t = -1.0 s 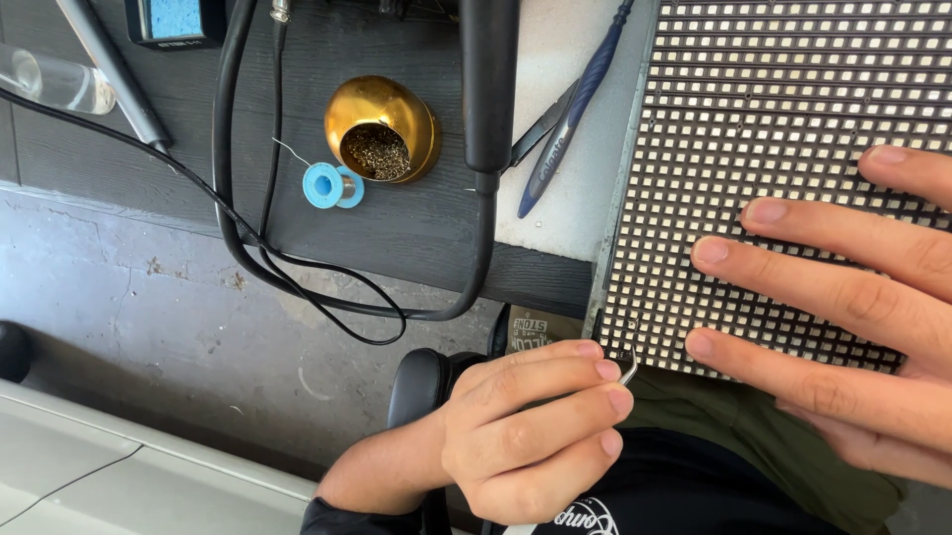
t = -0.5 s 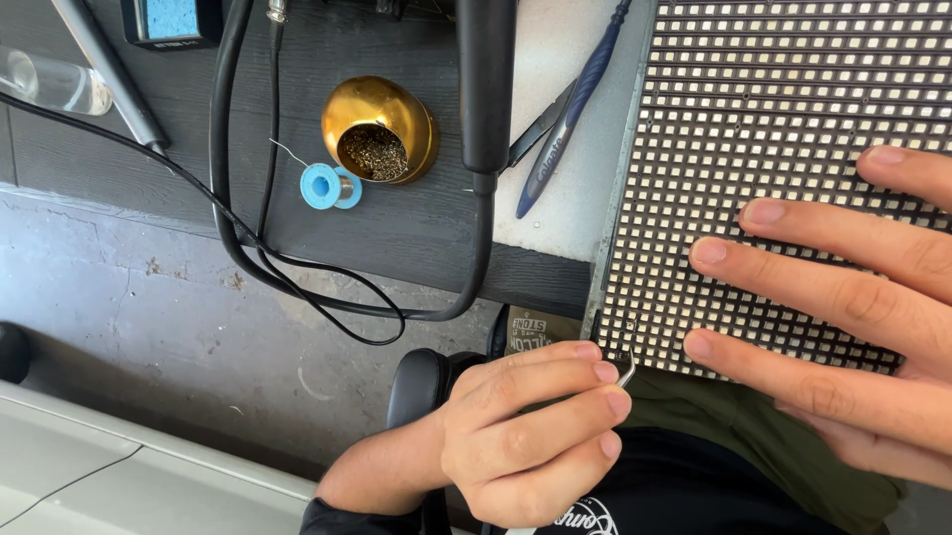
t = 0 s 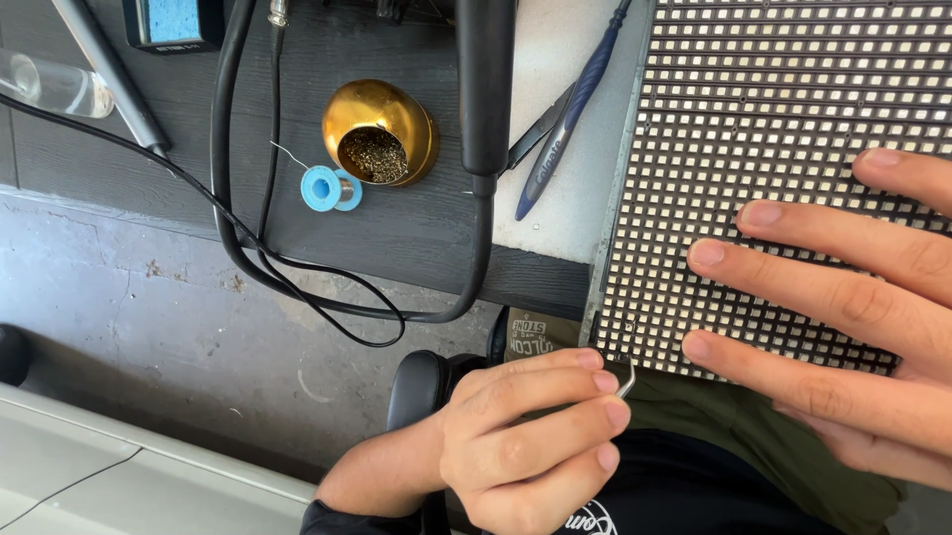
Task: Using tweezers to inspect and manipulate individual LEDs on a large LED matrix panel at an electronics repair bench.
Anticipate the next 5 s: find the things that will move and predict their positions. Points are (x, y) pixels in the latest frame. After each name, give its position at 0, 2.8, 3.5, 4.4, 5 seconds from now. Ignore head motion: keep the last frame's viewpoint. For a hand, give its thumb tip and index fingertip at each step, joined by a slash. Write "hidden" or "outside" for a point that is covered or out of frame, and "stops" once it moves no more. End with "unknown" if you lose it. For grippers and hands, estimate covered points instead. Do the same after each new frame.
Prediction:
curved metal tweezers: (577, 450) (530, 427) (527, 414) (526, 409) (532, 415)
left hand: (599, 438)/(600, 454) (583, 407)/(564, 423) (587, 389)/(546, 408) (591, 384)/(540, 411) (592, 385)/(549, 415)

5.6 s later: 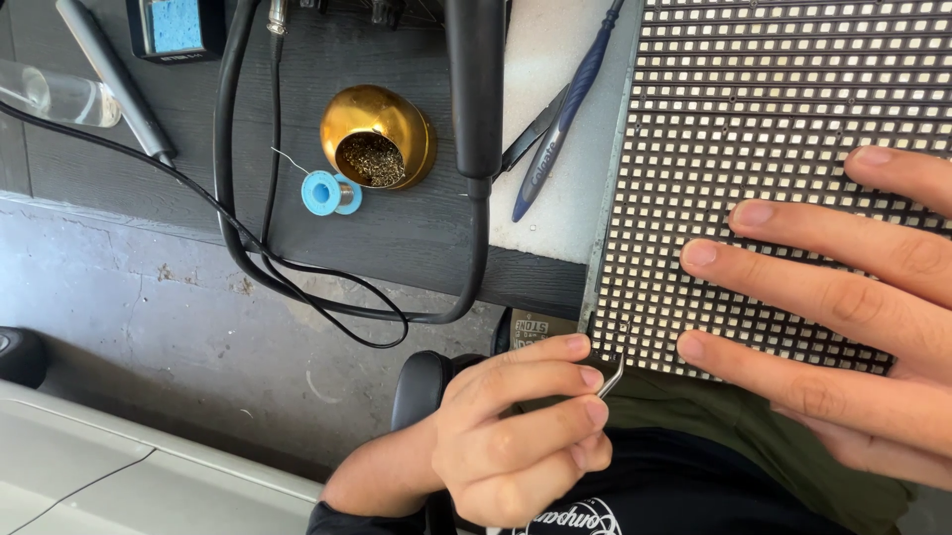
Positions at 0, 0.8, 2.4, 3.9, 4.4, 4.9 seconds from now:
curved metal tweezers: (562, 443) (581, 447) (577, 449) (560, 448) stops
left hand: (602, 438)/(569, 450) (619, 419)/(595, 453) (618, 424)/(595, 448) (604, 435)/(580, 441) (602, 430)/(573, 440) (597, 430)/(565, 444)

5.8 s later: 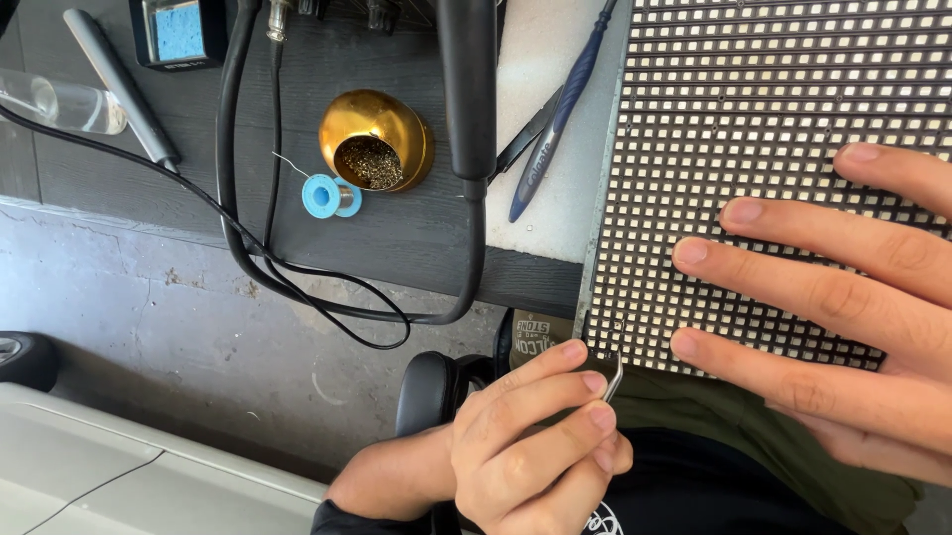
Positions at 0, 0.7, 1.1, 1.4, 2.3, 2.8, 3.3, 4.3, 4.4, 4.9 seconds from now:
curved metal tweezers: (574, 449) (578, 444) (582, 445) (581, 449) (582, 445) (580, 444) (583, 447) (573, 443) (573, 442) (546, 437)
left hand: (616, 429)/(593, 448) (621, 416)/(603, 441) (627, 421)/(603, 443) (621, 425)/(603, 446) (624, 417)/(604, 442) (622, 420)/(601, 442) (625, 423)/(609, 446) (620, 428)/(592, 440) (621, 427)/(592, 442) (592, 401)/(564, 429)

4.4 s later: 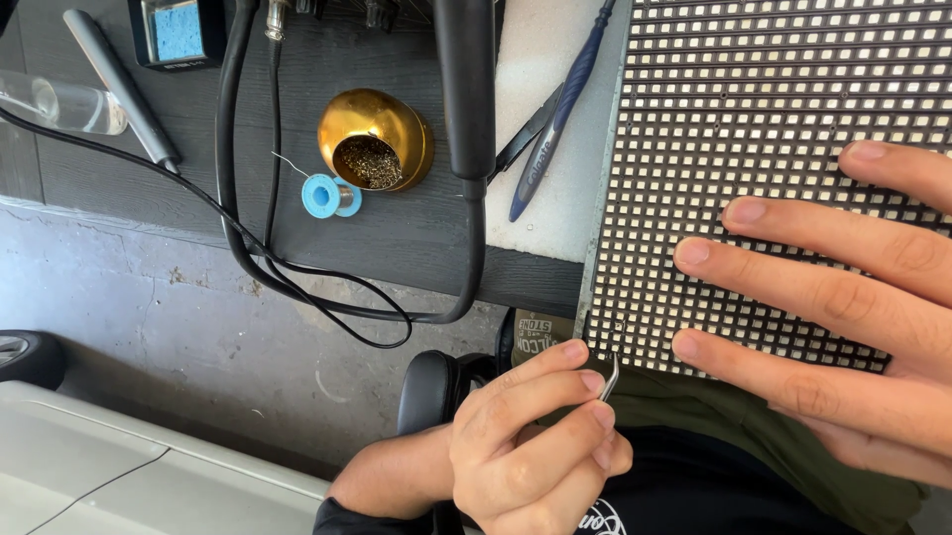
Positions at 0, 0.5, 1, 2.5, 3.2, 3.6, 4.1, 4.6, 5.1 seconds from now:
curved metal tweezers: (571, 449) (543, 444) (532, 433) (540, 437) (524, 431) (524, 434) (532, 432) (534, 435) (528, 441)
left hand: (619, 434)/(591, 449) (590, 408)/(562, 436) (584, 391)/(553, 426) (584, 408)/(560, 433) (584, 400)/(542, 435) (582, 398)/(542, 435) (587, 403)/(550, 436) (580, 414)/(557, 434) (585, 422)/(548, 446)

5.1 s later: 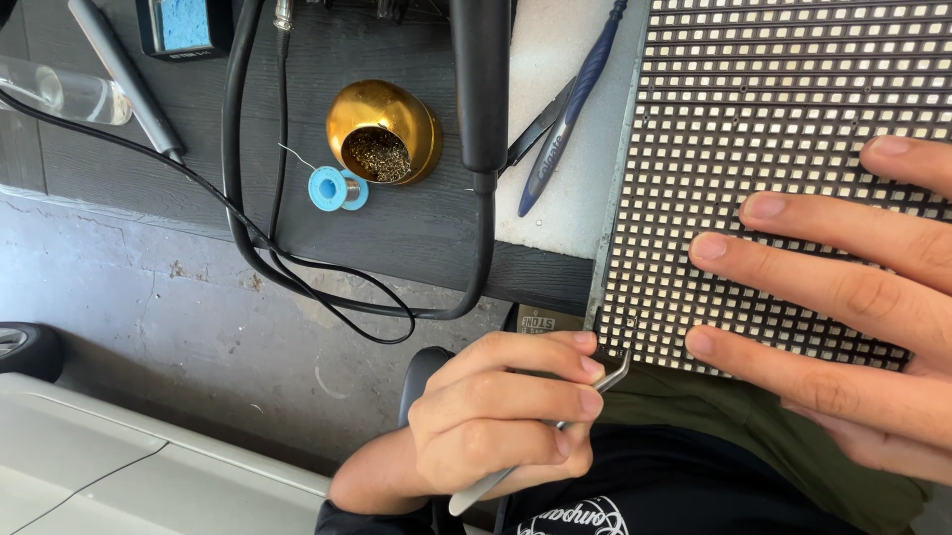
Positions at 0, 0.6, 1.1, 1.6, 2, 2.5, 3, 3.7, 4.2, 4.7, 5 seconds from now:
curved metal tweezers: (543, 437) (550, 439) (552, 438) (548, 427) (540, 418) (527, 427) (534, 424) (538, 423) (552, 441) (566, 450) (567, 451)
left hand: (601, 418)/(563, 442) (604, 418)/(575, 437) (604, 425)/(580, 436) (591, 422)/(571, 432) (579, 407)/(552, 427) (590, 396)/(550, 428) (594, 389)/(555, 421) (594, 402)/(557, 426) (595, 432)/(571, 439) (603, 434)/(586, 452) (605, 444)/(586, 453)

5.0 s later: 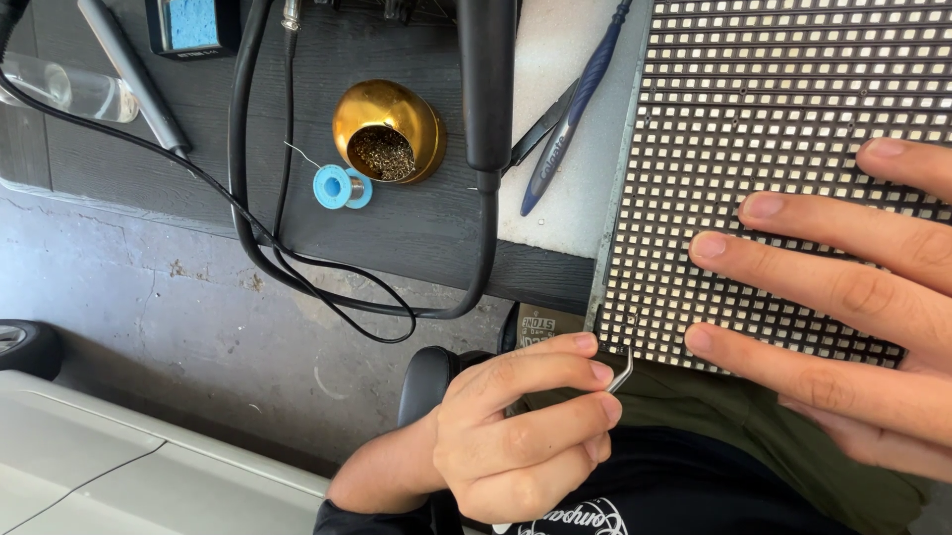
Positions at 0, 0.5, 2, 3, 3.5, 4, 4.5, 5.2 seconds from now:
curved metal tweezers: (567, 440) (581, 443) (533, 434) (528, 413) (520, 406) (504, 402) (519, 419) (516, 409)
left hand: (604, 433)/(585, 442) (605, 421)/(592, 453) (585, 402)/(553, 431) (585, 381)/(542, 417) (576, 382)/(525, 412) (563, 369)/(506, 409) (575, 388)/(531, 417) (576, 379)/(526, 406)

